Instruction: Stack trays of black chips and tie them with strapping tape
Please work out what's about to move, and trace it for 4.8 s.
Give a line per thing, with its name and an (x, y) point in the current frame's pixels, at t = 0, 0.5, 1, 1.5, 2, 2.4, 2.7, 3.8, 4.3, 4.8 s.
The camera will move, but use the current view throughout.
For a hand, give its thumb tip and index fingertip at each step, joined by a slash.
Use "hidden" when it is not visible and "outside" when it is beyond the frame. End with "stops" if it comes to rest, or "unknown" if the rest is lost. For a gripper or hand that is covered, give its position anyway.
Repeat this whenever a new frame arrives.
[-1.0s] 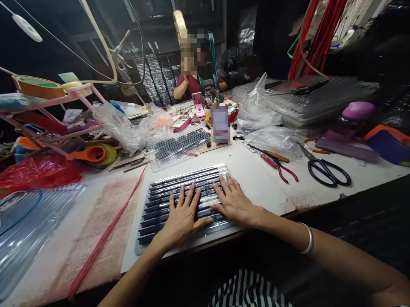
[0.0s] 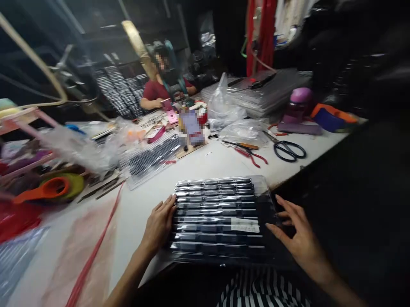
clear plastic tray of black chips: (221, 222) (234, 203) (341, 200) (343, 203) (348, 200) (409, 231) (409, 231) (363, 202) (354, 202) (354, 202)
right hand: (270, 222)/(272, 201) (309, 224)/(293, 204) (379, 163)/(379, 167) (350, 181)/(363, 171) (337, 186)/(335, 178) outside outside (399, 226)/outside (335, 186)/(344, 175) (336, 185)/(343, 175)

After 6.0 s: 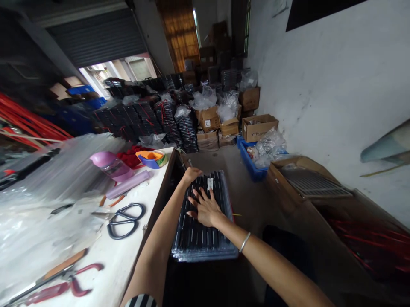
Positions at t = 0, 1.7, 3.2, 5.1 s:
yellow strapping tape: hidden (205, 194) (200, 190) (207, 229)
right hand: (188, 211)/(189, 197) (242, 196)/(239, 196) (197, 191)/(197, 192) unknown

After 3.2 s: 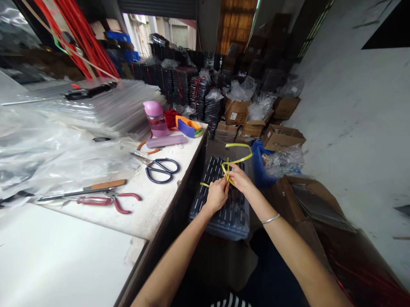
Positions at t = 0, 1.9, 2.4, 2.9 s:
yellow strapping tape: (227, 171) (224, 206) (225, 200) (225, 200)
left hand: (228, 183)/(229, 185) (229, 182)/(229, 185) (227, 181)/(226, 177) (227, 182)/(226, 176)

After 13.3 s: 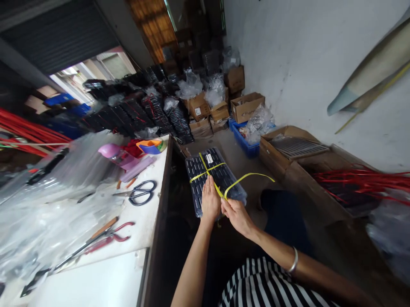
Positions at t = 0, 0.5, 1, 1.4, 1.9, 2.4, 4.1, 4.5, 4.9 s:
yellow strapping tape: (220, 192) (218, 193) (217, 199) (227, 190) (229, 180) (221, 163) (215, 186) (214, 192) (217, 194)
left hand: (217, 191)/(213, 178) (211, 180)/(206, 173) (210, 177)/(207, 171) (213, 171)/(212, 169) (212, 170)/(210, 170) (215, 167)/(214, 162) (221, 203)/(214, 182) (218, 204)/(217, 191) (217, 199)/(218, 188)
right hand: (219, 199)/(222, 215) (222, 202)/(223, 219) (223, 211)/(215, 220) (243, 197)/(232, 199) (253, 183)/(244, 183) (241, 230)/(236, 231) unknown

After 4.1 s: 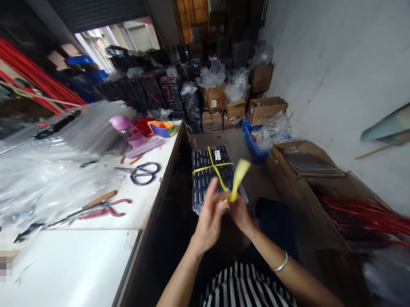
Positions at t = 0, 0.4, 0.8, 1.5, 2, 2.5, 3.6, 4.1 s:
yellow strapping tape: (223, 186) (217, 191) (220, 194) (227, 200) (227, 194) (224, 202) (222, 200) (218, 196)
left hand: (225, 206)/(223, 182) (218, 203)/(220, 190) (218, 198)/(222, 188) (227, 205)/(227, 207) (224, 199)/(223, 208) (225, 201)/(224, 207) (219, 195)/(223, 199) (213, 187)/(216, 191)

